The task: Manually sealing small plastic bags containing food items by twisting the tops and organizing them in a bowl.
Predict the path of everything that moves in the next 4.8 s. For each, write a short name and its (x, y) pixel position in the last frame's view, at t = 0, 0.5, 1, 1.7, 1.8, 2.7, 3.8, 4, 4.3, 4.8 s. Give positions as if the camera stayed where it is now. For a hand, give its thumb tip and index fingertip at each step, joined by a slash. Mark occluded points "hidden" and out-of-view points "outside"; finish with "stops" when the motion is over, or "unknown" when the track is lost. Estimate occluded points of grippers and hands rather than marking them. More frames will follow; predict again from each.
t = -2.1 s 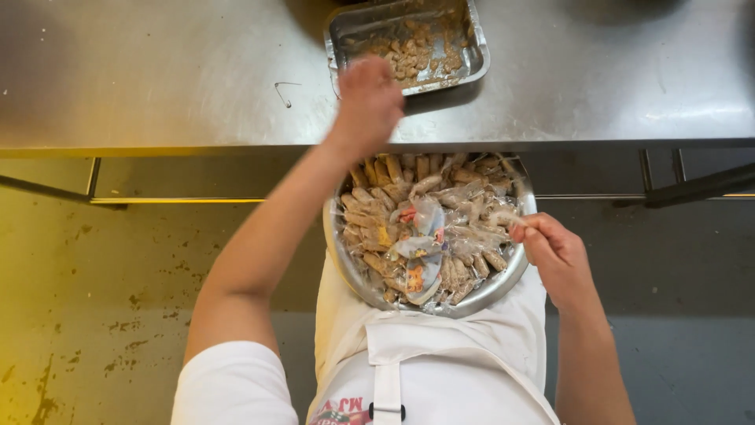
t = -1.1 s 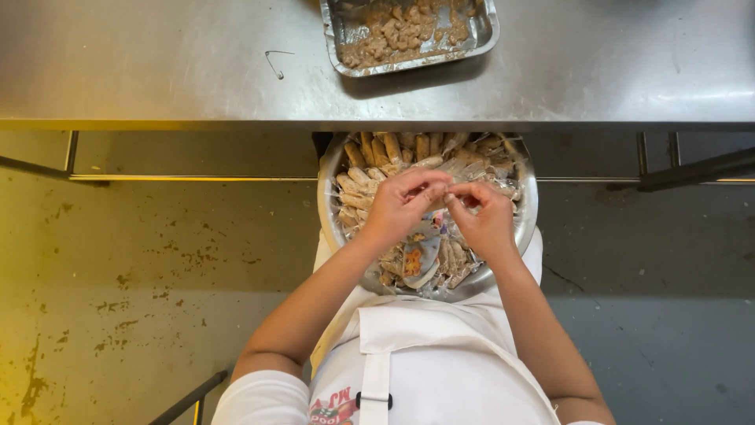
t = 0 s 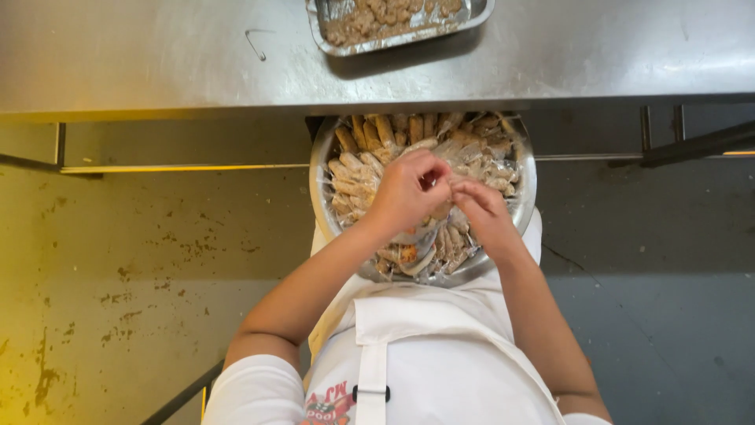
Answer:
pale blue and orange cloth: (415, 246) (431, 235) (426, 246) (416, 243) stops
sausage in clear plastic bag: (444, 209) (448, 217) (462, 218) hidden hidden hidden hidden hidden hidden hidden
sausage in clear plastic bag: hidden hidden hidden (429, 168) (417, 199) (433, 208) (421, 165) (421, 212) (412, 218) (447, 184)
left hand: (449, 183)/(449, 181) (449, 220)/(449, 206) (462, 213)/(455, 169) (440, 160)/(441, 133) (434, 131)/(448, 141) (428, 212)/(429, 202) (428, 184)/(439, 202) (420, 174)/(427, 194) (306, 77)/(295, 42) (279, 114)/(290, 109)
right hand: (455, 190)/(449, 194) (449, 213)/(441, 218) (477, 199)/(469, 193) (444, 142)/(433, 146) (436, 155)/(427, 152) (435, 210)/(435, 215) (453, 154)/(448, 154) (435, 183)/(433, 182) (430, 203)/(428, 200) (477, 165)/(475, 168)

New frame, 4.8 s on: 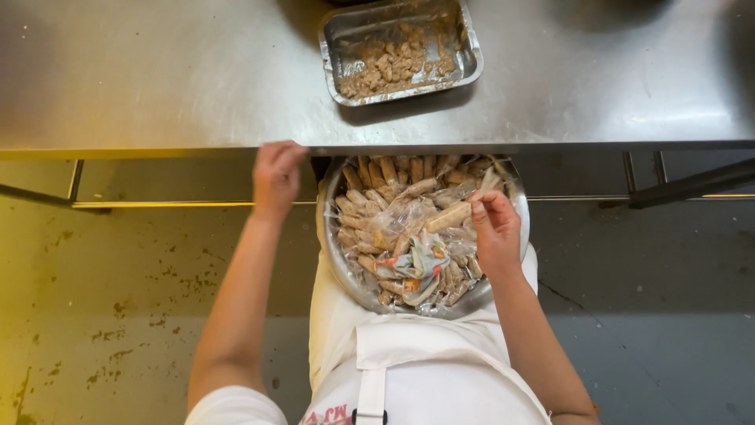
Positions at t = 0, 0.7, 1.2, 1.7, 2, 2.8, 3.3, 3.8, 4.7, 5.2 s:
pale blue and orange cloth: (416, 263) (416, 263) (416, 263) (416, 263) (416, 263) (420, 267) (429, 262) (429, 255) (423, 240) (423, 240)
sausage in clear plastic bag: (448, 217) (443, 221) (443, 232) (439, 248) (431, 259) (446, 276) (441, 270) (444, 263) hidden hidden
left hand: (296, 155)/(306, 151) (406, 182)/(413, 176) (410, 216)/(423, 205) (445, 246)/(445, 250) (431, 255)/(434, 250) (427, 259)/(427, 244) (439, 251)/(440, 250) (435, 237)/(434, 237) (373, 186)/(378, 179) (396, 227)/(398, 223)
right hand: (475, 201)/(473, 203) (461, 218)/(460, 217) (460, 229)/(455, 227) (455, 239)/(451, 235) (431, 255)/(439, 246) (449, 255)/(439, 254) (444, 265)/(443, 271) (449, 265)/(445, 265) (404, 191)/(409, 190) (451, 191)/(454, 190)

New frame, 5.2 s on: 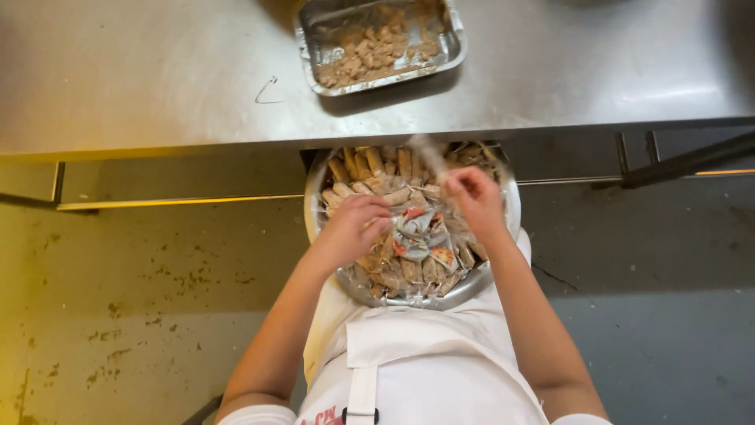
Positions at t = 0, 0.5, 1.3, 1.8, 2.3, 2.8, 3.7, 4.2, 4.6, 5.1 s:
metal safety pin: (267, 92) (267, 92) (267, 92) (268, 89) hidden hidden (258, 109) stops
sausage in clear plastic bag: (432, 161) (417, 251) (413, 238) (412, 230) (420, 213) (426, 208) (416, 237) (442, 183) (416, 228) (404, 243)
left hand: (389, 223)/(392, 219) (407, 170)/(412, 178) (416, 206)/(424, 226) (282, 122)/(266, 102) (401, 193)/(405, 193) (425, 204)/(417, 204) (424, 180)/(434, 193) (425, 195)/(432, 202) (417, 180)/(425, 194) (388, 159)/(393, 177)
right hand: (446, 184)/(449, 183) (430, 225)/(421, 234) (416, 240)/(407, 245) (412, 243)/(406, 251) (441, 189)/(434, 186) (437, 193)/(434, 202) (420, 199)/(409, 213) (422, 216)/(417, 220) (419, 216)/(409, 207) (418, 215)/(393, 219)

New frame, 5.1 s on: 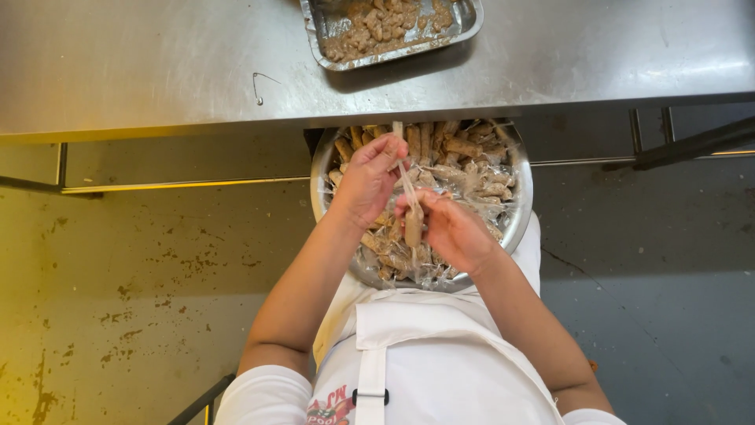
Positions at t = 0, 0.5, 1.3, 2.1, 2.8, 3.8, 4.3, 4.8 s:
pale blue and orange cloth: (424, 217) (424, 217) (424, 217) (424, 217) (446, 235) (401, 196) stops
sausage in clear plastic bag: (413, 226) (434, 195) (431, 221) (435, 236) (453, 237) hidden hidden hidden
sausage in clear plastic bag: hidden hidden hidden hidden hidden (450, 151) (436, 208) (432, 216)
left hand: (397, 137)/(402, 156) (401, 164)/(410, 179) (428, 215)/(433, 205) (434, 232)/(436, 229) (454, 239)/(457, 219) (391, 61)/(397, 6) (442, 151)/(453, 168) (415, 188)/(446, 179)
right hand: (428, 196)/(402, 200) (426, 194)/(431, 199) (432, 211)/(428, 205) (441, 233)/(437, 226) (456, 229)/(445, 228) (451, 155)/(453, 148) (447, 184)/(431, 177) (431, 199)/(424, 209)

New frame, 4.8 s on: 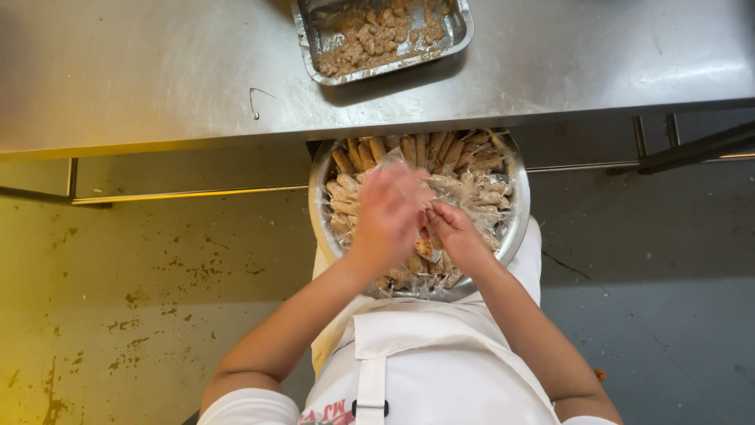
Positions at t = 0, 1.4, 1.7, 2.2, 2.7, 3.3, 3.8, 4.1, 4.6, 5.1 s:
pale blue and orange cloth: (389, 213) (389, 213) (389, 213) (389, 213) (389, 213) (393, 211) (402, 228) (418, 224) (389, 223) (389, 223)
sausage in clear plastic bag: (427, 228) (409, 183) (409, 225) (419, 235) (420, 240) (425, 248) (417, 244) (437, 219) hidden hidden
left hand: (408, 202)/(439, 192) (418, 204)/(429, 216) (411, 194)/(415, 207) (416, 225)/(416, 221) (417, 226)/(417, 220) (395, 184)/(392, 167) (398, 202)/(404, 206) (445, 221)/(436, 178) (410, 158)/(419, 137) (434, 257)/(438, 255)
right hand: (427, 210)/(420, 220) (437, 176)/(432, 177) (427, 205)/(427, 203) (424, 225)/(420, 219) (420, 228)/(425, 222) (429, 225)/(419, 227) (414, 238)/(407, 239) (454, 208)/(444, 200) (427, 172)/(406, 151) (442, 211)/(455, 196)

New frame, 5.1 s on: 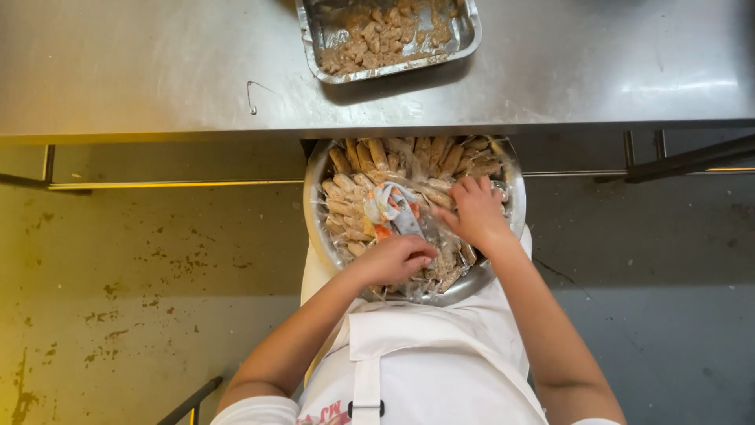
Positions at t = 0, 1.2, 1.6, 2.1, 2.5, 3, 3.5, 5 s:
sausage in clear plastic bag: hidden (426, 252) (436, 235) (452, 236) (496, 222) (422, 187) (414, 228) (429, 226)
left hand: (431, 262)/(435, 259) (418, 171)/(425, 181) (433, 230)/(448, 211) (440, 225)/(436, 216) (340, 96)/(339, 47) (431, 208)/(437, 218) (419, 213)/(426, 222) (376, 205)/(384, 199)
right hand: (439, 214)/(453, 200) (436, 228)/(427, 237) (432, 217)/(427, 230) (455, 228)/(453, 239) (500, 222)/(487, 228) (448, 178)/(446, 179) (422, 218)/(421, 218) (457, 213)/(453, 211)

